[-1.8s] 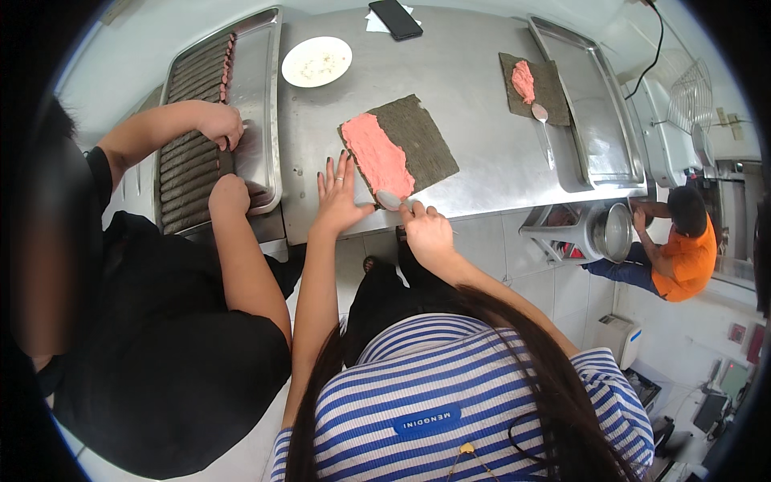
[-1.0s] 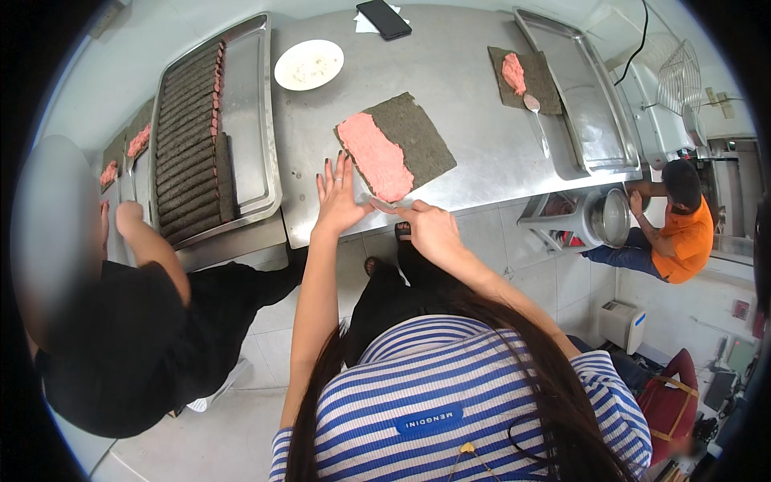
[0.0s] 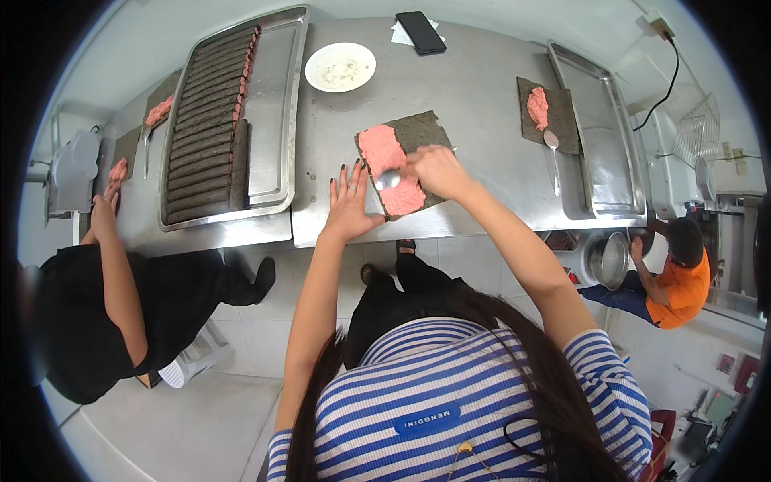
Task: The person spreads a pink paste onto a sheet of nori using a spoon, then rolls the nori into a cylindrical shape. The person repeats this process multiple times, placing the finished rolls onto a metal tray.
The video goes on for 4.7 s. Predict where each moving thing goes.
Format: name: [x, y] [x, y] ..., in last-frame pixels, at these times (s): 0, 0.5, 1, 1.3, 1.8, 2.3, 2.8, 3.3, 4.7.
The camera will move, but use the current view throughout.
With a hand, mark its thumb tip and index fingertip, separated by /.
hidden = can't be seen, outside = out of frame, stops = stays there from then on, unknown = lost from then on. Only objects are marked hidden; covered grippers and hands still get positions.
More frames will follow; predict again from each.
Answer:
metal spoon: [393, 177] [388, 162] [394, 124] [395, 148] [420, 187] [423, 169] [419, 176] [432, 222] [409, 191]
right hand: [412, 174]/[408, 172] [407, 157]/[400, 156] [421, 130]/[404, 126] [423, 159]/[404, 151] [447, 201]/[433, 192] [445, 183]/[433, 174] [444, 186]/[429, 179] [458, 234]/[444, 223] [417, 223]/[419, 211]

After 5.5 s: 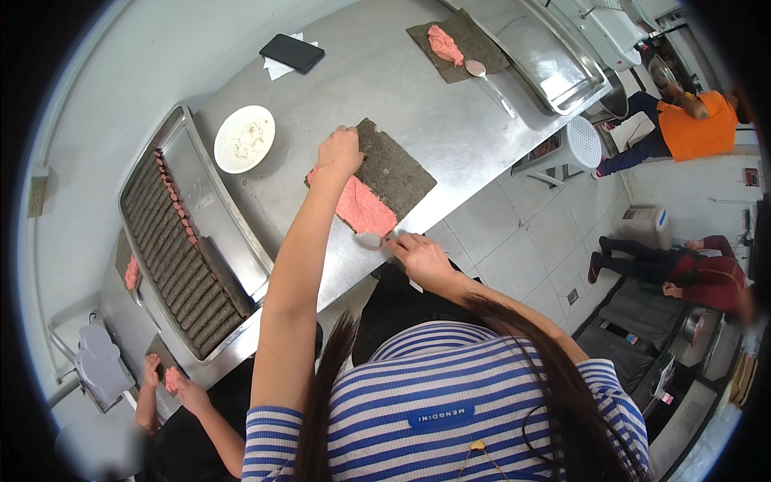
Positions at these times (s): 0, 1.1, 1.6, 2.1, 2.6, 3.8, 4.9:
metal spoon: [373, 242] [365, 179] [343, 190] [339, 188] [358, 196] [345, 143] [408, 206]
left hand: [358, 156]/[353, 140] [352, 239]/[327, 211] unknown
right hand: [403, 257]/[391, 242] [391, 199]/[383, 184] [380, 203]/[368, 191] [366, 193]/[361, 181] [386, 184]/[370, 186] [371, 138]/[356, 137] [433, 207]/[419, 202]

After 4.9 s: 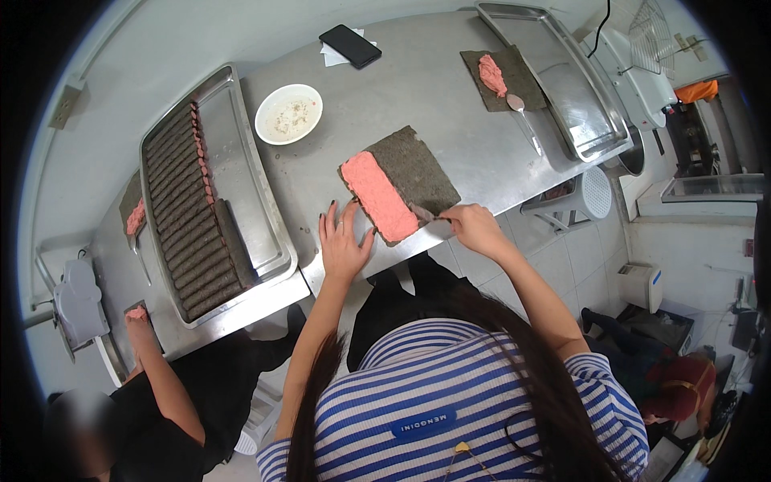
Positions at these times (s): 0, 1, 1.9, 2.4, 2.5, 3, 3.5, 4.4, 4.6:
metal spoon: [429, 216] [397, 196] [400, 239] [398, 247] [397, 253] [431, 219] [374, 176] [358, 146] [367, 152]
right hand: [453, 221]/[440, 214] [424, 214]/[417, 202] [424, 261]/[417, 241] [423, 267]/[417, 250] [425, 268]/[418, 253] [452, 229]/[447, 220] [398, 168]/[388, 169] [380, 146]/[378, 144] [389, 149]/[388, 149]

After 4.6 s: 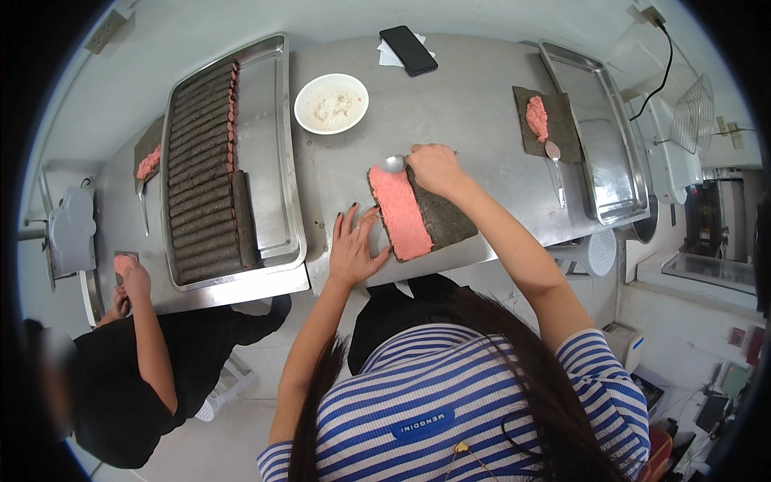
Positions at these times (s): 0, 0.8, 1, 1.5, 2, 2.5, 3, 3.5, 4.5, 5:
metal spoon: [398, 163] [406, 213] [408, 174] [418, 237] [413, 238] [409, 267] [430, 245] [431, 176] [523, 151] [420, 223]
right hand: [420, 166]/[419, 164] [435, 209]/[423, 208] [440, 184]/[422, 179] [449, 248]/[433, 239] [441, 257]/[428, 242] [434, 281]/[422, 266] [450, 242]/[440, 236] [454, 190]/[444, 179] [523, 169]/[520, 163] [438, 238]/[440, 234]

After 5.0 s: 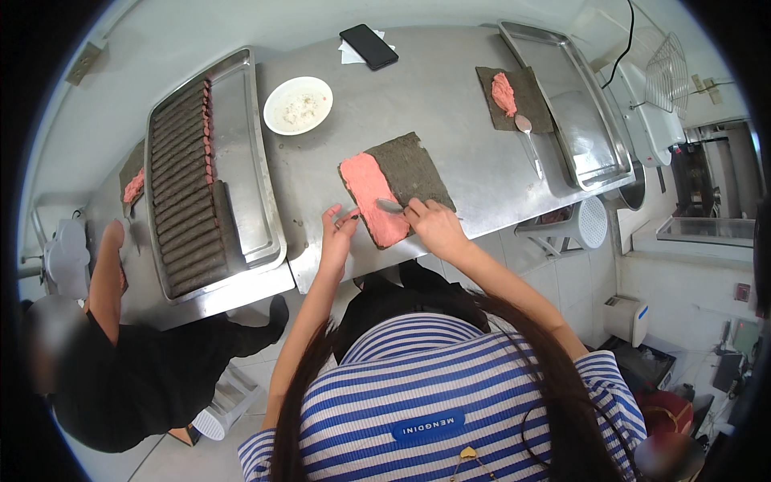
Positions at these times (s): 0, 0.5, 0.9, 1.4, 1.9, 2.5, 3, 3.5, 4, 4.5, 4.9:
metal spoon: [394, 207] [395, 210] [405, 220] [500, 130] [504, 143] stops
nori sheet with pink paste: [396, 188] [396, 188] [396, 188] [396, 188] [397, 189] [400, 186] [404, 182] [406, 181] [407, 182] [394, 203] [393, 204]
left hand: [355, 219]/[340, 206] [352, 212]/[343, 201] [351, 210]/[349, 202] [350, 199]/[354, 198] [364, 194]/[356, 192] [369, 197]/[365, 186] [383, 191]/[378, 177] [367, 192]/[381, 176] [369, 177]/[385, 170] [369, 228]/[374, 213] [364, 231]/[369, 215]
right hand: [417, 223]/[418, 218] [420, 229]/[416, 220] [433, 242]/[424, 230] [499, 148]/[499, 138] [389, 256]/[397, 242] [407, 234]/[413, 234] [416, 228]/[419, 219] [394, 227]/[393, 204] [397, 215]/[398, 193] [399, 234]/[396, 221] [418, 230]/[418, 222]

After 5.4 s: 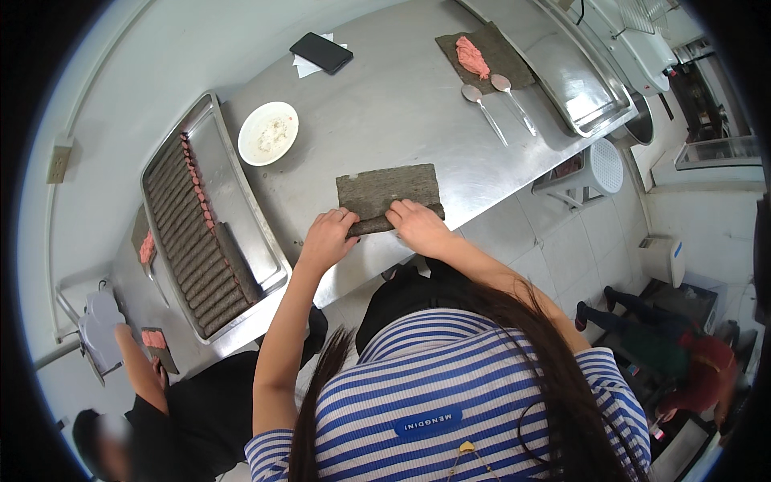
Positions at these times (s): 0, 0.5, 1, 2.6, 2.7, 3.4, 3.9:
right hand: [402, 226]/[397, 217] [426, 220]/[423, 213] [424, 220]/[422, 214] [427, 217]/[424, 209] [431, 218]/[428, 210] [394, 220]/[391, 210] [429, 212]/[428, 207]

